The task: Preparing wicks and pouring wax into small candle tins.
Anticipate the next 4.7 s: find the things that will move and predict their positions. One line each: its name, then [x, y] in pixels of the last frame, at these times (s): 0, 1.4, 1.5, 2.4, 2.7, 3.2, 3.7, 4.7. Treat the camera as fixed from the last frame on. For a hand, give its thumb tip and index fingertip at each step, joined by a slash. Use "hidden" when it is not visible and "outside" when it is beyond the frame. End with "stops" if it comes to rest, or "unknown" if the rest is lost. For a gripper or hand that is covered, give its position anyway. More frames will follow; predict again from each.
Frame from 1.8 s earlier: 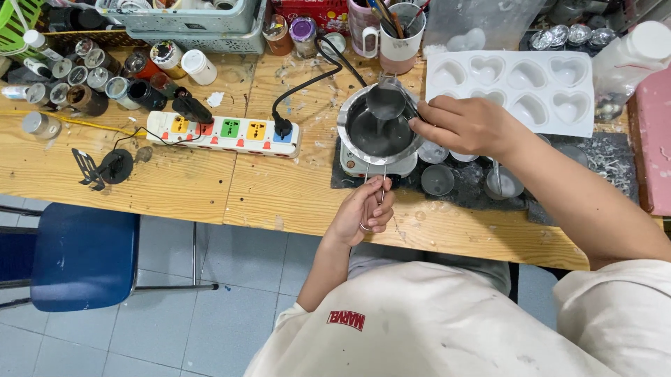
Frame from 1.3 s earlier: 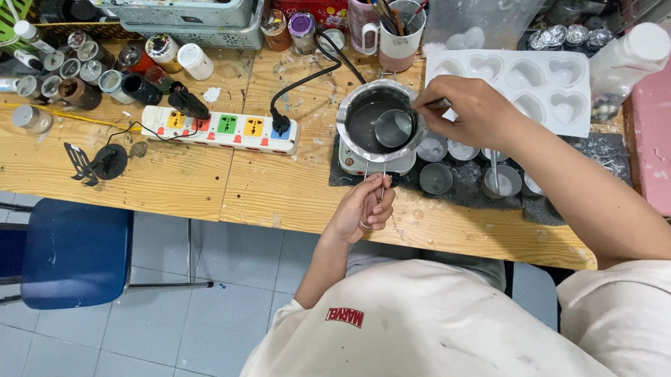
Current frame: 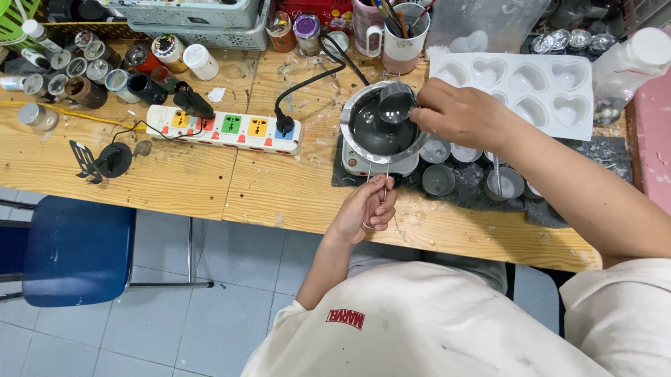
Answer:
small metal candle tin: [395, 105] [398, 96] [397, 101] [404, 98] [400, 112] [406, 106] [418, 116] [429, 104]
metal tweezers: [416, 104] [432, 120] [430, 125] [436, 121] [431, 131] [436, 126] [447, 131] [473, 90]
right hand: [427, 120]/[418, 114] [438, 121]/[437, 137] [435, 125]/[436, 140] [438, 130]/[441, 141] [438, 134]/[439, 148] [441, 132]/[442, 145] [452, 141]/[454, 153] [470, 89]/[487, 76]

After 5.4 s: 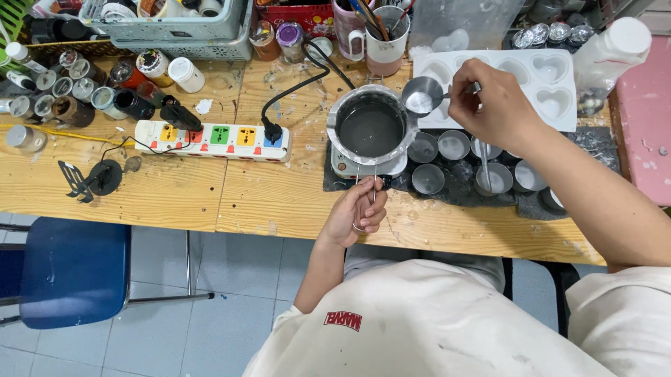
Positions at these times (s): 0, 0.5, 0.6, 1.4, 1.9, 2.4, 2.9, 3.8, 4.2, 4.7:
small metal candle tin: [421, 96] [406, 106] [416, 100] [463, 109] [461, 170] [460, 177] stops
small metal candle tin: [428, 179] [428, 179] [428, 179] [428, 179] [428, 179] [428, 179] [428, 179] [415, 130] [382, 117] [383, 127]
metal tweezers: [458, 92] [444, 102] [454, 95] [508, 107] [493, 168] [511, 164] [455, 200] [486, 124] [409, 120] [413, 119]
right hand: [450, 103]/[460, 88] [441, 107]/[451, 91] [447, 105]/[457, 90] [501, 105]/[519, 101] [484, 172]/[497, 163] [508, 173]/[509, 156] [461, 209]/[449, 192] [489, 118]/[504, 119] [411, 122]/[418, 113] [415, 128]/[416, 113]

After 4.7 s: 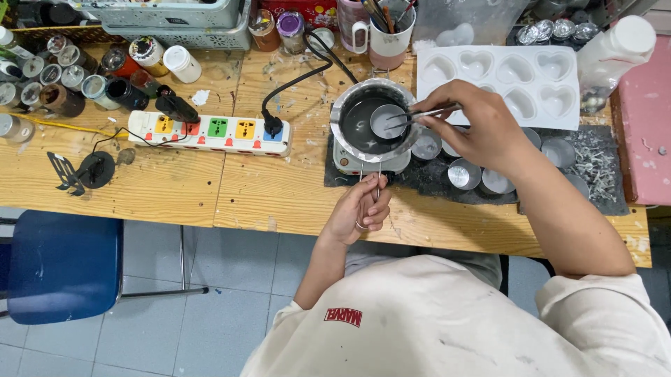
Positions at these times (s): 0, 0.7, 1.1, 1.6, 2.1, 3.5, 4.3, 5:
metal tweezers: [421, 114] [561, 131] [536, 142] [539, 127] hidden [530, 152] stops
metal spoon: [491, 127] [491, 127] [491, 127] [491, 127] [500, 113] [400, 149] [413, 137] [408, 138]
right hand: [423, 123]/[425, 108] [571, 151]/[580, 147] [542, 155]/[547, 157] [492, 155]/[504, 153] [515, 123]/[518, 126] [420, 149]/[412, 148] [435, 139]/[427, 139] [455, 122]/[438, 130]

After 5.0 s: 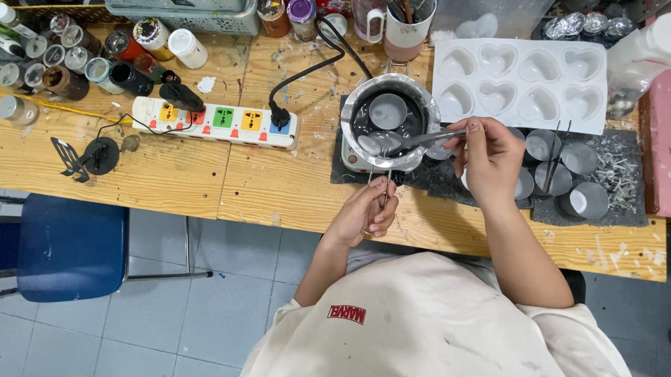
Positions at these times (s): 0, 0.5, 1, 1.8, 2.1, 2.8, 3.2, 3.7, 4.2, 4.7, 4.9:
small metal candle tin: [388, 111] [388, 111] [388, 111] [388, 111] [388, 111] [388, 111] [388, 111] [388, 111] [388, 111] [406, 130] [404, 127]
metal spoon: [423, 139] [425, 140] [420, 134] [423, 158] [421, 160] [421, 163] [426, 145] [424, 138] [442, 127] [445, 138] [430, 136]
right hand: [472, 120]/[453, 128] [471, 120]/[456, 127] [480, 107]/[462, 118] [455, 174]/[450, 173] [456, 181]/[450, 180] [451, 191]/[449, 185] [481, 144]/[464, 146] [487, 115]/[467, 126] [520, 134]/[499, 133] [476, 171]/[476, 165] [451, 166]/[448, 155]

